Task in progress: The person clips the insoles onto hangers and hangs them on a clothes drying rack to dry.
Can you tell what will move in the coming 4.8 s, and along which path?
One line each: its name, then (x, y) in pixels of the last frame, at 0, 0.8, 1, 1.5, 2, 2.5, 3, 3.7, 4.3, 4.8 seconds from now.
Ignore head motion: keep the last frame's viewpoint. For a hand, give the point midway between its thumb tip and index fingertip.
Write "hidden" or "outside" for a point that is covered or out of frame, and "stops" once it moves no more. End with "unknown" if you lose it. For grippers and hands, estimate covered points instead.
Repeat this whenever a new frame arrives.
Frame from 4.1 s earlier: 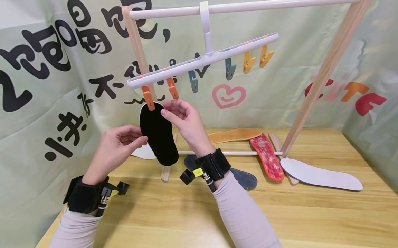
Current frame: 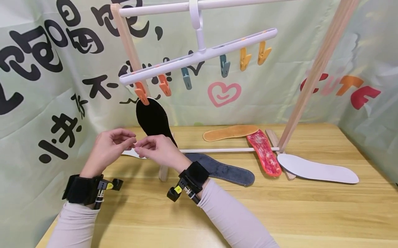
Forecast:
white insole with pale green underside: (134, 152) (134, 152) (134, 152) (134, 152) (134, 152) (139, 148) (140, 147) (143, 147) (145, 147) (145, 150)
left hand: (137, 138) (135, 141) (134, 142) (131, 145) (129, 146) (130, 144) (133, 145) (137, 146) (137, 150) (136, 151)
right hand: (138, 150) (140, 152) (140, 153) (141, 155) (142, 156) (142, 158) (144, 158) (146, 162) stops

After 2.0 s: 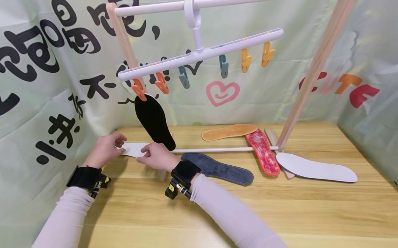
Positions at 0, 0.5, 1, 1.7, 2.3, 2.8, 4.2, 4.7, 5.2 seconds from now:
white insole with pale green underside: (134, 149) (134, 149) (136, 149) (140, 148) (141, 149) (141, 151) (133, 160) stops
left hand: (128, 146) (129, 144) (131, 145) (136, 147) (136, 150) (135, 152) (127, 158) (124, 160) (123, 164)
right hand: (141, 156) (141, 158) (142, 158) (144, 162) (145, 161) (147, 163) (152, 168) stops

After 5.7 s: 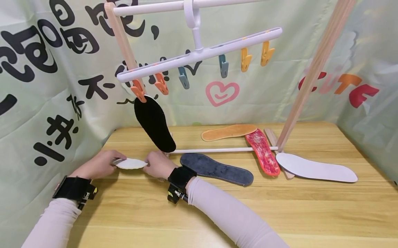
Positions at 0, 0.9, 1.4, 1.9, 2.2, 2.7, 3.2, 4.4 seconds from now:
white insole with pale green underside: (131, 164) (131, 166) (135, 166) (140, 166) (146, 165) (153, 165) (160, 162) (180, 155)
left hand: (122, 165) (123, 165) (127, 168) (132, 171) (137, 172) (146, 173) (155, 171) (183, 158)
right hand: (150, 168) (149, 173) (153, 172) (163, 169) (167, 168) (173, 165) (180, 161) (193, 157)

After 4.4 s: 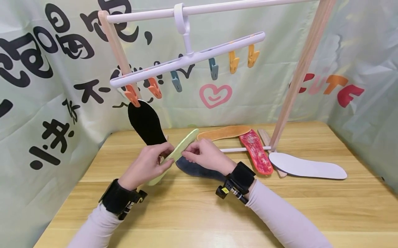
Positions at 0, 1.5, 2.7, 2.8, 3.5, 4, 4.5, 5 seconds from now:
white insole with pale green underside: (175, 156) (186, 153) stops
left hand: (178, 158) (192, 159) (186, 152) (185, 151) (178, 143) (178, 147) stops
right hand: (187, 158) (192, 156) (194, 153) stops

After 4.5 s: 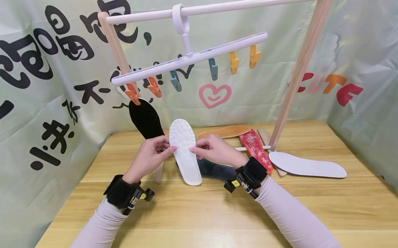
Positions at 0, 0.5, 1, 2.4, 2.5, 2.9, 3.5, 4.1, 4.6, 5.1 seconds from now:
white insole with pale green underside: (185, 152) (184, 152) (184, 151) (173, 143) (173, 143) (171, 141) (169, 139) (166, 137) stops
left hand: (178, 148) (177, 149) (177, 148) (166, 141) (165, 140) (163, 139) (161, 138) (159, 136) stops
right hand: (196, 156) (196, 155) (195, 154) (172, 108) (169, 104) (159, 93) (151, 86) (149, 87) stops

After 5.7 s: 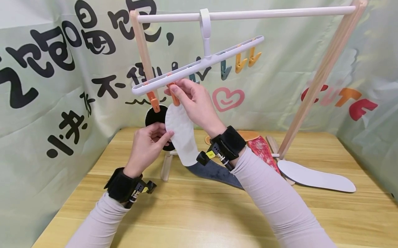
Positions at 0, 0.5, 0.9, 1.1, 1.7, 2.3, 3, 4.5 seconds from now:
white insole with pale green underside: (182, 134) (182, 133) (182, 131) (183, 132) (183, 129) (181, 125) (178, 123) (178, 123)
left hand: (175, 132) (174, 132) (174, 131) (175, 131) (175, 130) (173, 131) (170, 132) (185, 143)
right hand: (171, 87) (171, 87) (171, 87) (172, 88) (174, 87) (182, 92) (190, 99) (203, 121)

